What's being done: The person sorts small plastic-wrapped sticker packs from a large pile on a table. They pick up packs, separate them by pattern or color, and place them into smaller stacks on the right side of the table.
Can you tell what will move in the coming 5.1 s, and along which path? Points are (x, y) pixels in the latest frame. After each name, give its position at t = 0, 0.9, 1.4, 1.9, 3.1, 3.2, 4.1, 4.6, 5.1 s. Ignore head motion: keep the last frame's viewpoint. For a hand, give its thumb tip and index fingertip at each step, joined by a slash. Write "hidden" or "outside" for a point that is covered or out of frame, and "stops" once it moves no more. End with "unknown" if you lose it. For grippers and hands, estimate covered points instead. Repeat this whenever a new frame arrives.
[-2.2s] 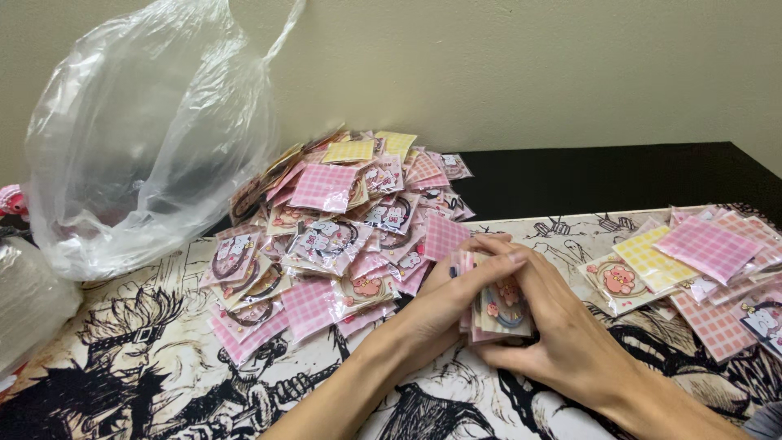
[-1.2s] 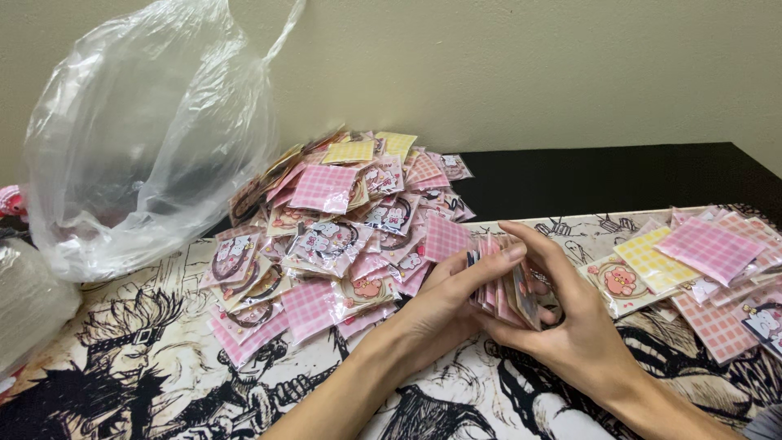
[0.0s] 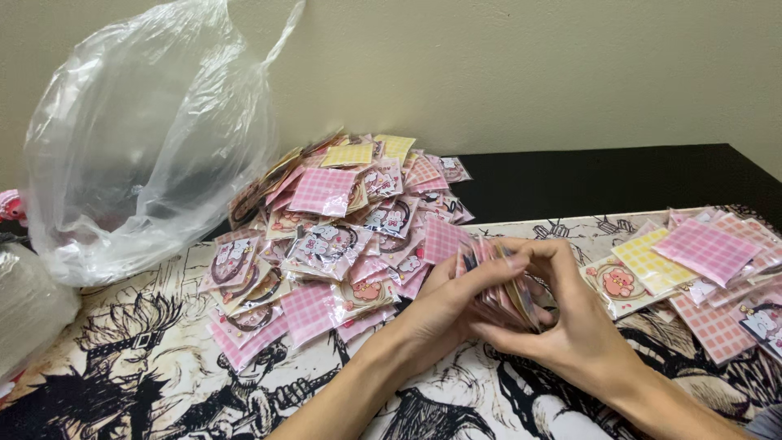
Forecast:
stack of wrapped sticker packs: (503, 288) (499, 297) (504, 297) (507, 302) (514, 302) stops
pig pack with blue ring: (525, 297) (531, 295) (533, 292) (598, 265) (704, 233) stops
pig pack with dark ring: hidden hidden hidden (541, 303) (545, 302) (543, 300) (540, 295) (544, 289) (545, 287)
left hand: (516, 260)/(529, 267) (523, 284)/(526, 272) (511, 256)/(537, 287) (517, 270)/(534, 265) (521, 270)/(537, 263) (522, 269)/(538, 259) (516, 255)/(553, 274) (512, 252)/(554, 276) (516, 263)/(552, 284)
right hand: (479, 328)/(509, 253) (543, 342)/(536, 280) (543, 327)/(526, 262) (603, 298)/(593, 232) (639, 273)/(628, 226) (612, 301)/(595, 250) (545, 327)/(537, 260) (553, 322)/(541, 265) (551, 327)/(538, 265)

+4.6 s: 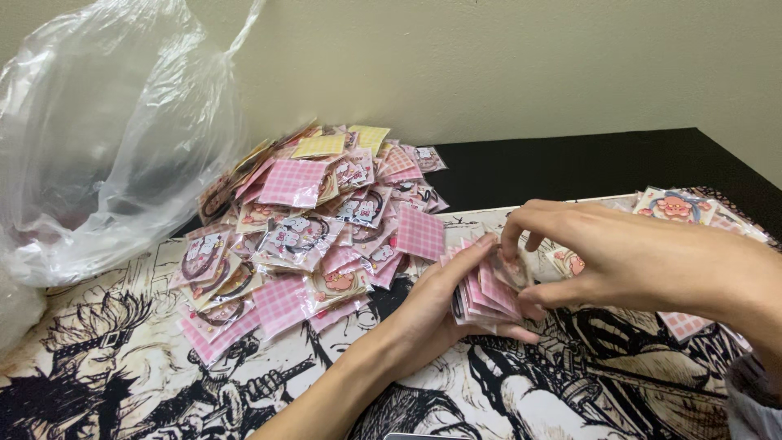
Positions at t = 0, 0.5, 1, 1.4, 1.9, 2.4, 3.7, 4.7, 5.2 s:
stack of wrapped sticker packs: (486, 291) (487, 290) (484, 292) (486, 294) (485, 291) (490, 290) (478, 291) (473, 287) (476, 273)
pig pack with dark ring: (511, 270) (513, 268) (512, 270) (513, 271) (597, 206) (701, 210) (697, 227) stops
pink gingham pack: hidden hidden hidden hidden (494, 287) (500, 283) (490, 284) (483, 280) (488, 269)
left hand: (481, 235)/(524, 258) (487, 247)/(523, 266) (490, 250)/(520, 267) (496, 260)/(524, 271) (488, 252)/(513, 248) (486, 257)/(511, 248) (476, 242)/(519, 251) (466, 235)/(515, 249) (457, 223)/(508, 227)
right hand: (523, 304)/(513, 248) (522, 308)/(510, 248) (512, 308)/(503, 255) (518, 310)/(513, 259) (602, 246)/(597, 198) (704, 251)/(708, 197) (474, 329)/(461, 234) (463, 330)/(446, 224) (455, 311)/(442, 214)

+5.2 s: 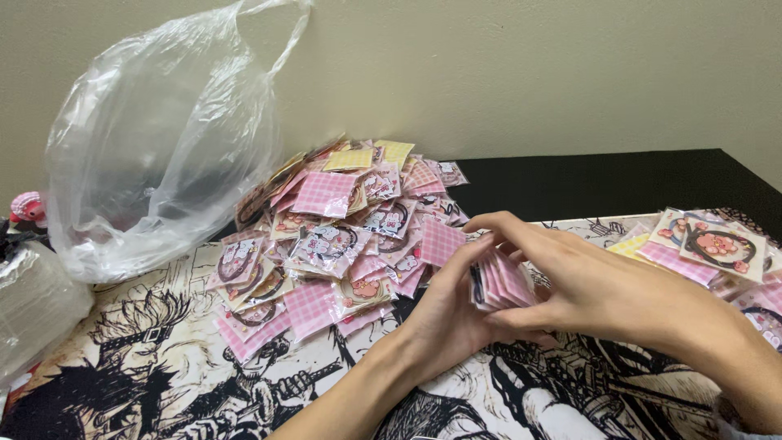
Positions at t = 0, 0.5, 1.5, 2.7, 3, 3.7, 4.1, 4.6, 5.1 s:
stack of wrapped sticker packs: (501, 282) (510, 288) (507, 295) (508, 298) (511, 294) (483, 300) (502, 297) (511, 300) (499, 293)
pink gingham pack: (513, 279) (523, 284) (521, 283) (519, 281) (524, 271) (753, 190) (683, 229) (616, 231) (616, 231)
pink gingham pack: hidden hidden hidden hidden hidden (488, 295) (508, 288) (519, 289) (541, 285)
left hand: (486, 233)/(533, 240) (503, 258)/(526, 255) (494, 242)/(537, 248) (491, 242)/(542, 271) (492, 241)/(546, 286) (471, 264)/(509, 274) (492, 263)/(524, 269) (499, 278)/(534, 281) (513, 276)/(540, 276)
right hand: (481, 318)/(470, 224) (495, 330)/(480, 225) (525, 313)/(508, 238) (529, 313)/(510, 239) (538, 308)/(513, 231) (748, 226)/(779, 151) (692, 262)/(699, 208) (549, 298)/(540, 258) (590, 282)/(577, 296)

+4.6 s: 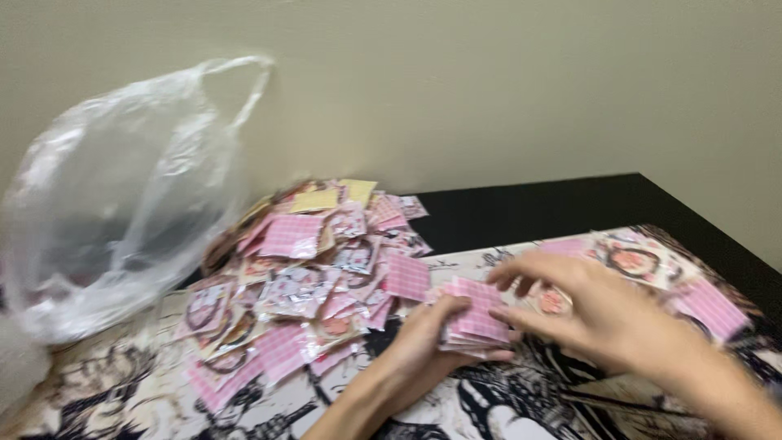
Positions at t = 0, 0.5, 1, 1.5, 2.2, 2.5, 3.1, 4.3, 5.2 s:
pink gingham pack: (478, 309) (502, 303) (507, 302) (514, 300) stops
left hand: (460, 300)/(492, 300) (471, 298)/(496, 295) (474, 289)/(496, 294) (480, 303)/(495, 303) (481, 306)/(494, 306) stops
right hand: (503, 315)/(493, 279) (542, 297)/(533, 311) (548, 287)/(534, 322) (557, 286)/(541, 318) stops

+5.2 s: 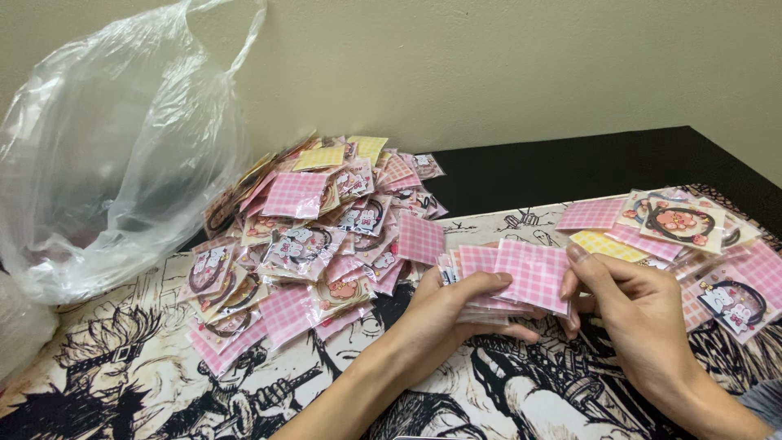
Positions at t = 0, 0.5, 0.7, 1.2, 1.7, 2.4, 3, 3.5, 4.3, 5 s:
stack of wrapped sticker packs: (483, 282) (483, 283) (485, 280) (493, 283) (471, 288) (493, 293) (505, 309) (516, 287) (510, 277) (506, 273)
pink gingham pack: (532, 275) (531, 275) (535, 273) (592, 215) (718, 233) stops
pink gingham pack: hidden hidden hidden (498, 272) (483, 272) (501, 276) (515, 306) (530, 287) (527, 280) (520, 272)
left hand: (504, 276)/(516, 277) (505, 276)/(516, 277) (503, 265)/(518, 274) (481, 277)/(498, 271) (467, 275)/(483, 263) (482, 275)/(520, 274) (508, 276)/(524, 272) (501, 262)/(533, 265) (500, 260)/(527, 263) (489, 249)/(527, 273)
right hand: (582, 258)/(564, 294) (582, 259)/(564, 297) (585, 258)/(565, 293) (646, 240)/(606, 245) (615, 235)/(626, 195) (500, 344)/(514, 269) (509, 353)/(518, 292) (513, 334)/(536, 282) (513, 332)/(531, 271) (527, 312)/(532, 266)

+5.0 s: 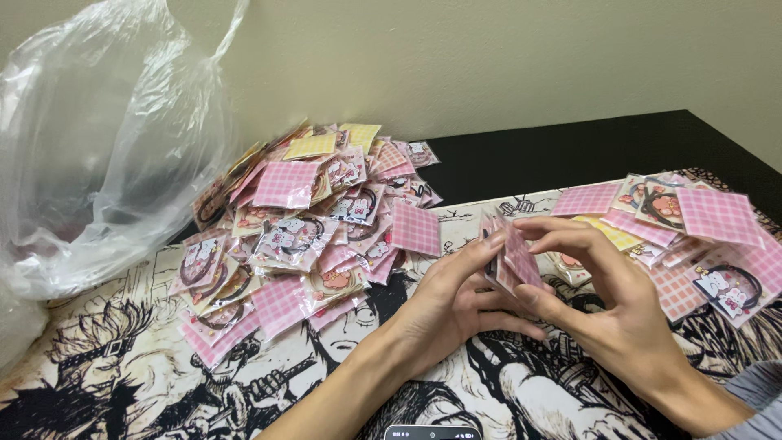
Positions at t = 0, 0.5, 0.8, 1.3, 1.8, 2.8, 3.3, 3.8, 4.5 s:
pink gingham pack: (520, 258) (526, 257) (652, 172) (658, 196) stops
left hand: (489, 236)/(527, 259) (493, 243)/(529, 257) (488, 247)/(522, 246) (481, 242)/(508, 240) (503, 252)/(532, 260) (503, 250)/(533, 263) (502, 247)/(533, 260) (501, 246)/(534, 260) (497, 243)/(535, 263)
right hand: (528, 297)/(532, 252) (532, 297)/(541, 245) (632, 213)/(677, 153) (633, 212)/(658, 187) (527, 315)/(534, 258) stops

